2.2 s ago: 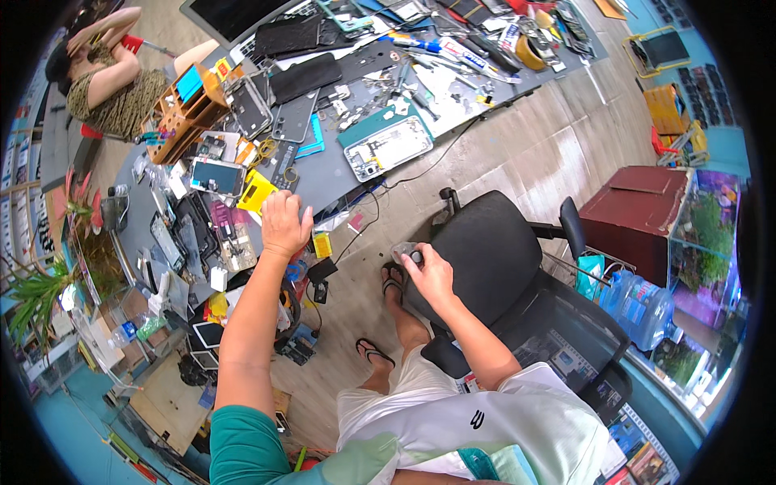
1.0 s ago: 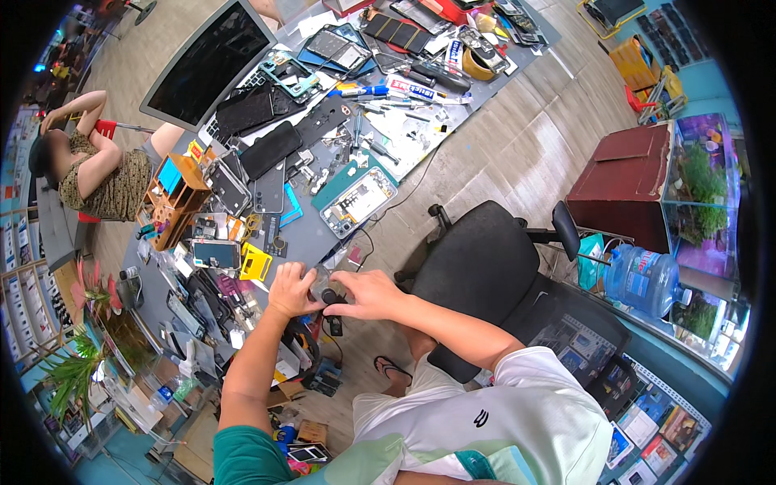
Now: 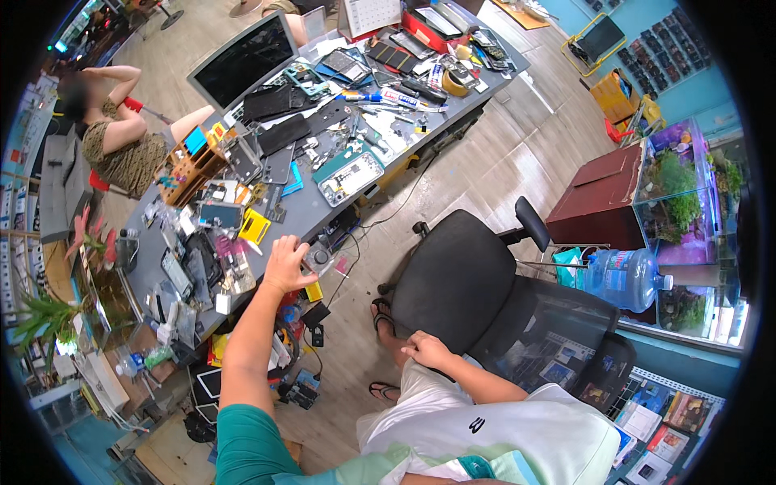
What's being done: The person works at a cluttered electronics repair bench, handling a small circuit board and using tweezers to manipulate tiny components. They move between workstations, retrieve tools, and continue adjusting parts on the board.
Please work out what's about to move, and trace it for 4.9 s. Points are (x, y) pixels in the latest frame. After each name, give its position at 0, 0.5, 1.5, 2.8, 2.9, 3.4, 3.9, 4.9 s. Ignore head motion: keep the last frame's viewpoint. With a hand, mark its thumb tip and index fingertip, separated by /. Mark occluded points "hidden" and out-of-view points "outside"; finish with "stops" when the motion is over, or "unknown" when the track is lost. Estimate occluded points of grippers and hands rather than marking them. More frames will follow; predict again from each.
clear plastic bottle with black cap and orange label: (318, 257) (351, 417) outside outside outside outside outside outside
left hand: (316, 278)/(307, 250) (362, 418)/(341, 408) (386, 482)/outside outside outside outside outside outside
right hand: (403, 350)/(411, 345) (405, 370)/(412, 361) (358, 399)/(361, 384) (301, 482)/(298, 478) outside outside outside outside

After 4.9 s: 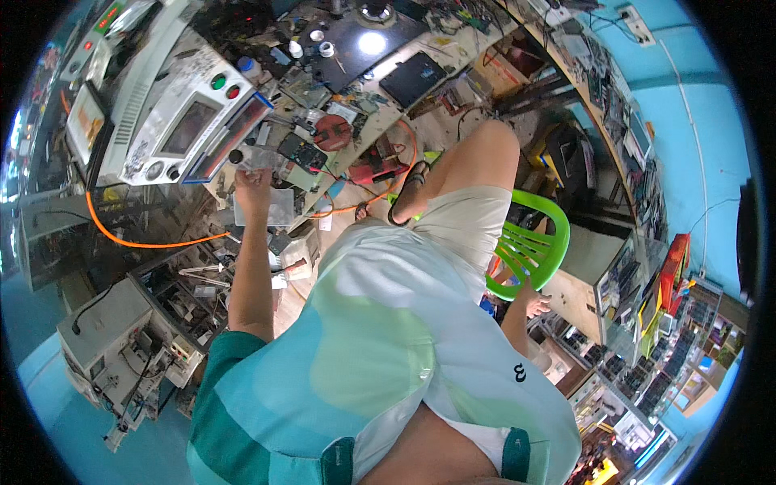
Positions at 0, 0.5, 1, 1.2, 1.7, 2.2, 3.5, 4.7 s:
clear plastic bottle with black cap and orange label: (256, 159) (251, 160) (337, 96) (351, 61) (344, 50) (350, 45) stops
white cotton swab: hidden hidden hidden hidden hidden hidden (463, 88) (448, 123)
green plastic chair: (524, 245) (520, 245) (438, 136) (445, 113) hidden hidden hidden hidden
left hand: (268, 168)/(253, 169) (265, 165)/(251, 171) (353, 108)/(338, 107) (364, 73)/(348, 71) (356, 64)/(332, 47) (369, 84)/(345, 76) (466, 105)/(458, 101) (449, 129)/(446, 126)
right hand: (530, 274)/(546, 294) (525, 285)/(522, 300) (519, 176)/(520, 190) (475, 125)/(482, 123) (452, 112)/(459, 86) (454, 103)/(462, 85) (478, 85)/(476, 81) (457, 126)/(453, 119)

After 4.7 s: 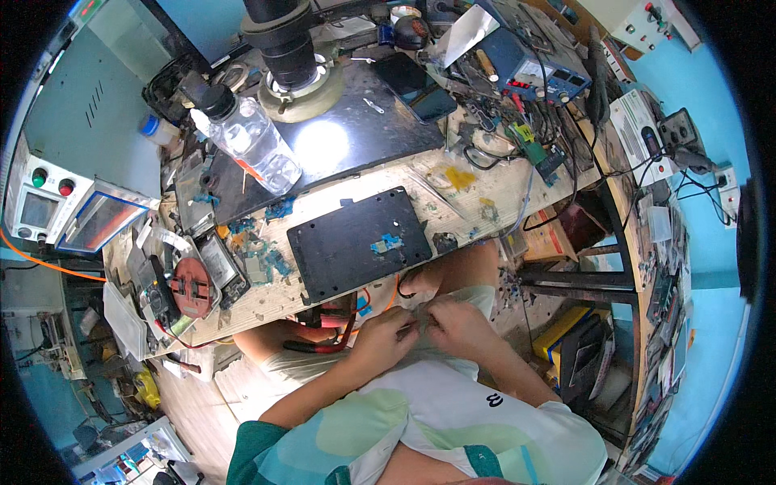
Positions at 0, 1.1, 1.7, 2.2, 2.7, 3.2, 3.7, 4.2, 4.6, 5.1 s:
white cotton swab: (420, 318) (408, 317) (423, 307) (416, 322) (421, 320) (425, 317) (386, 285) (335, 242) stops
small tuft of cotton: hidden hidden hidden hidden hidden hidden (479, 280) (427, 309) (426, 324) (424, 318)
left hand: (413, 329)/(413, 321) (406, 326)/(404, 322) (421, 315)/(421, 307) (415, 326)/(414, 321) (414, 330)/(415, 322) (420, 333)/(414, 329) (403, 324)/(403, 317) (405, 305)/(402, 281) (421, 333)/(420, 323) (419, 337)/(418, 330)
right hand: (432, 327)/(430, 314) (450, 301)/(452, 294) (439, 312)/(438, 304) (434, 320)/(435, 312) (431, 327)/(431, 318) (435, 319)/(437, 315) (477, 284)/(478, 279) (439, 308)/(435, 301) (433, 327)/(432, 323) (447, 222)/(453, 211)

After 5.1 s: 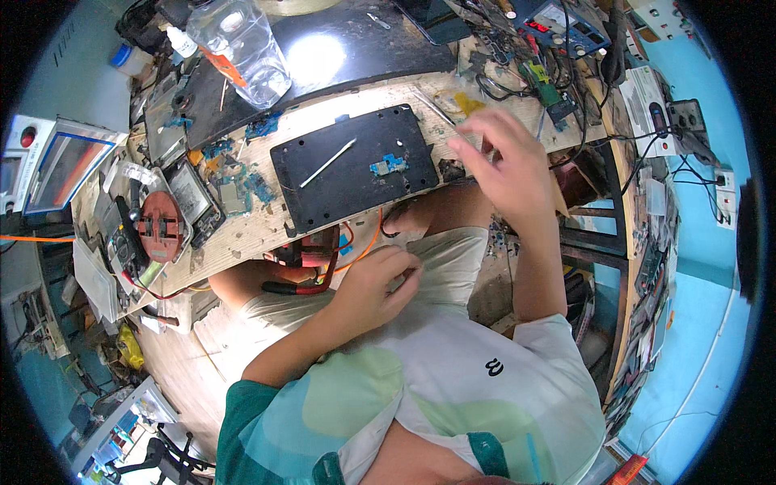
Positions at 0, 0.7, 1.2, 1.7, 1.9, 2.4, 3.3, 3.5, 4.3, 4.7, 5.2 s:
curved metal tweezers: (436, 109) (480, 202) (430, 252) (429, 252) (428, 252) (429, 254) (448, 249) (439, 252) (464, 229) (444, 260) (439, 249)
small tuft of cotton: (422, 255) (419, 245) (410, 243) (409, 243) (408, 244) (417, 248) (412, 244) (411, 253) (411, 254) (408, 248) (409, 255)
left hand: (416, 278)/(415, 269) (409, 253)/(414, 249) (403, 251)/(412, 246) (401, 250)/(409, 244) (401, 249)/(408, 244) (411, 252)/(410, 253) (403, 250)/(413, 252) (405, 256)/(411, 258) (401, 258)/(410, 258) (396, 249)/(407, 248) (399, 263)/(404, 263)
right hand: (456, 149)/(462, 138) (479, 217)/(474, 195) (443, 260)/(433, 253) (439, 260)/(431, 256) (438, 258)/(432, 253) (436, 263)/(437, 254) (430, 261)/(432, 240) (416, 263)/(417, 238) (446, 240)/(439, 233) (436, 270)/(431, 247) (418, 257)/(417, 236)

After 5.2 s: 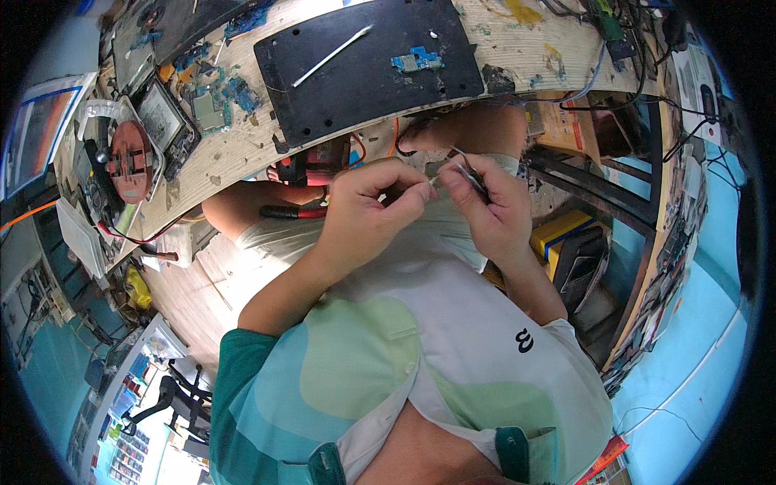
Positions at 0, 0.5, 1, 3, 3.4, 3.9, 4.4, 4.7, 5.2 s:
curved metal tweezers: (473, 177) (467, 189) (519, 168) (454, 193) (445, 189) (448, 196) (449, 184) (447, 183) (447, 176)
small tuft of cotton: (434, 181) (432, 183) (425, 193) (418, 180) (413, 178) (425, 194) (425, 177) (428, 181) (427, 163)
left hand: (422, 190)/(428, 189) (422, 196)/(425, 191) (413, 199)/(417, 197) (411, 189)/(416, 180) (406, 184)/(412, 179) (417, 192)/(417, 195) (417, 180)/(414, 179) (421, 182)/(418, 179) (419, 170)/(419, 162)
right hand: (445, 183)/(445, 157) (438, 194)/(439, 170) (477, 166)/(481, 150) (448, 199)/(439, 178) (445, 200)/(437, 177) (457, 207)/(447, 181) (460, 198)/(454, 176) (468, 197)/(455, 176) (460, 199)/(451, 173)

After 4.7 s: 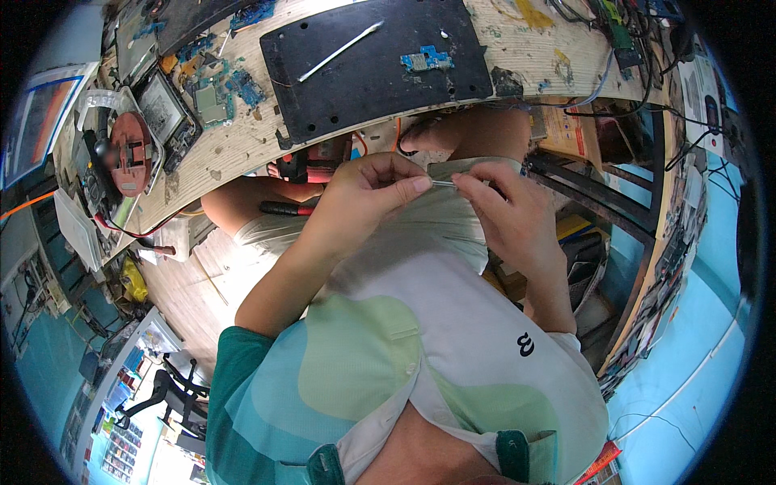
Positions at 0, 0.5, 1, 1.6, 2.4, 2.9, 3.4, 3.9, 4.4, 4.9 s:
curved metal tweezers: (451, 184) (451, 178) (452, 173) (458, 179) (464, 180) (461, 179) (492, 156) (515, 122) (530, 128) (533, 129)
small tuft of cotton: (432, 182) (431, 164) (429, 157) (434, 165) (433, 160) (432, 163) (465, 138) (486, 98) (504, 102) (506, 103)
left hand: (424, 182)/(422, 180) (424, 170)/(423, 162) (424, 168)/(429, 152) (417, 159)/(433, 158) (415, 149)/(430, 168) (419, 154)/(432, 172) (340, 134)/(329, 103) outside outside outside
right hand: (471, 200)/(459, 178) (463, 201)/(455, 175) (462, 194)/(462, 167) (468, 199)/(465, 174) (477, 197)/(473, 174) (474, 195)/(473, 174) (504, 180)/(513, 160) (521, 146)/(531, 126) (536, 148)/(548, 131) (538, 149)/(550, 132)

